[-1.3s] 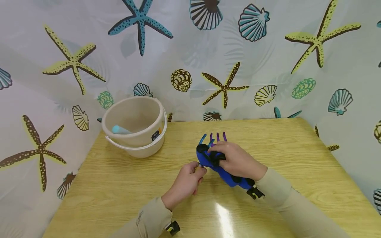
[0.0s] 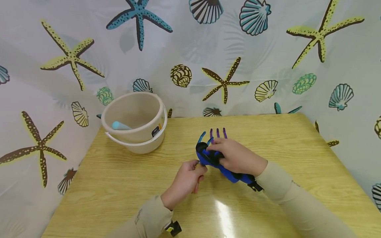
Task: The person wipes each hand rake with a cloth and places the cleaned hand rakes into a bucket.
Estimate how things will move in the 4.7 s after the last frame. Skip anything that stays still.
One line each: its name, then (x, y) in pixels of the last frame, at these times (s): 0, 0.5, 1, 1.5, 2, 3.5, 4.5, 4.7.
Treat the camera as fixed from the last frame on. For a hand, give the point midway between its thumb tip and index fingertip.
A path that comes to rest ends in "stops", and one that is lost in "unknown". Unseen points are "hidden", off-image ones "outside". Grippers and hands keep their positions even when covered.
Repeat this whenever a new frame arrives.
blue hand rake with wooden handle: (199, 160) (200, 153) (198, 160) (204, 159) (206, 163) (206, 159) (203, 159) (202, 157)
blue and black cloth: (220, 163) (220, 151) (214, 160) (208, 152) (209, 153) (209, 138) (214, 148) (210, 141)
right hand: (212, 152) (216, 143) (210, 149) (206, 144) (205, 142) (211, 135) (214, 141) (216, 140)

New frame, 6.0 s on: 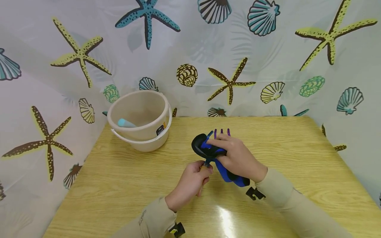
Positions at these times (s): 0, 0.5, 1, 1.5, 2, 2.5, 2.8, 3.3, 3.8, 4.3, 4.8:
blue hand rake with wooden handle: (208, 161) (211, 159) (208, 163) (211, 159) (206, 159) (208, 155) (207, 156) (207, 153) (208, 156) stops
blue and black cloth: (215, 155) (214, 139) (213, 159) (215, 139) (224, 161) (226, 146) (236, 140) (221, 143) stops
left hand: (212, 168) (214, 169) (210, 171) (213, 170) (211, 166) (210, 165) stops
right hand: (212, 145) (215, 136) (205, 149) (216, 134) (216, 150) (228, 138) (236, 130) (215, 133) (211, 131) (217, 128) (217, 132)

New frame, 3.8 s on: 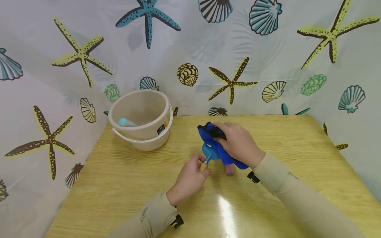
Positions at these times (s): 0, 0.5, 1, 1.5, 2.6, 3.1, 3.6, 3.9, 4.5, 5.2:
blue and black cloth: (218, 142) (217, 140) (219, 141) (212, 140) (205, 144) (228, 142) (228, 140) (216, 141) (225, 139) (231, 141)
right hand: (212, 131) (217, 127) (218, 132) (211, 142) (206, 145) (220, 130) (227, 128) (216, 144) (220, 129) (231, 132)

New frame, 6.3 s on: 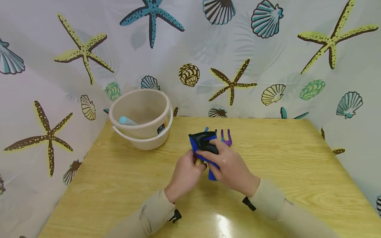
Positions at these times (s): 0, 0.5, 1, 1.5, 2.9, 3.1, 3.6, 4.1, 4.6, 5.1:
blue hand rake with wooden handle: (200, 158) (206, 152) (208, 158) (210, 157) (207, 145) (204, 143) (209, 149) (211, 156) (207, 156) (208, 156)
blue and black cloth: (206, 147) (211, 136) (209, 145) (224, 139) (221, 158) (224, 156) (220, 137) (213, 139) (218, 144) (214, 144)
left hand: (205, 159) (205, 161) (206, 164) (207, 167) (208, 157) (207, 154) (210, 157) (211, 163) (208, 163) (209, 161)
right hand: (203, 153) (210, 140) (206, 148) (217, 133) (217, 140) (220, 140) (218, 140) (214, 145) (220, 155) (217, 154)

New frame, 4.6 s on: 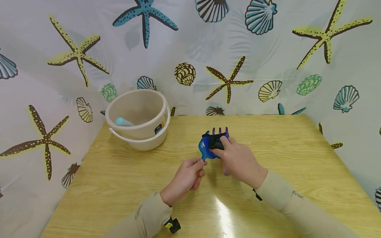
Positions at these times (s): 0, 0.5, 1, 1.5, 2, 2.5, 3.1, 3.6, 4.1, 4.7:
blue hand rake with wooden handle: (205, 155) (205, 155) (208, 154) (208, 152) (209, 150) (208, 152) (208, 154) (210, 157) stops
blue and black cloth: (215, 143) (211, 142) (218, 135) (226, 131) (236, 128) (221, 138) (235, 124) (212, 134) (227, 117) (216, 132)
right hand: (217, 153) (214, 152) (220, 143) (226, 140) (232, 136) (221, 148) (231, 132) (214, 143) (221, 127) (219, 137)

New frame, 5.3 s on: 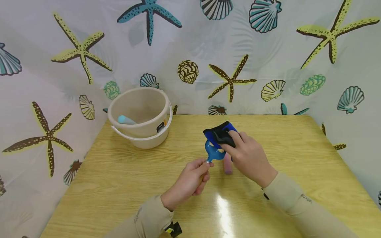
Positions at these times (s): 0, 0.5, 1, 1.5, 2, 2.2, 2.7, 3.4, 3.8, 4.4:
blue hand rake with wooden handle: (211, 155) (211, 153) (208, 159) (207, 158) (210, 155) (209, 152) (206, 161) (207, 162) (213, 157) (214, 154)
blue and black cloth: (221, 136) (235, 125) (215, 147) (217, 152) (223, 141) (227, 139) (209, 147) (207, 147) (228, 141) hidden
right hand: (225, 144) (235, 131) (215, 153) (213, 157) (222, 148) (225, 143) (212, 151) (207, 150) (219, 133) unknown

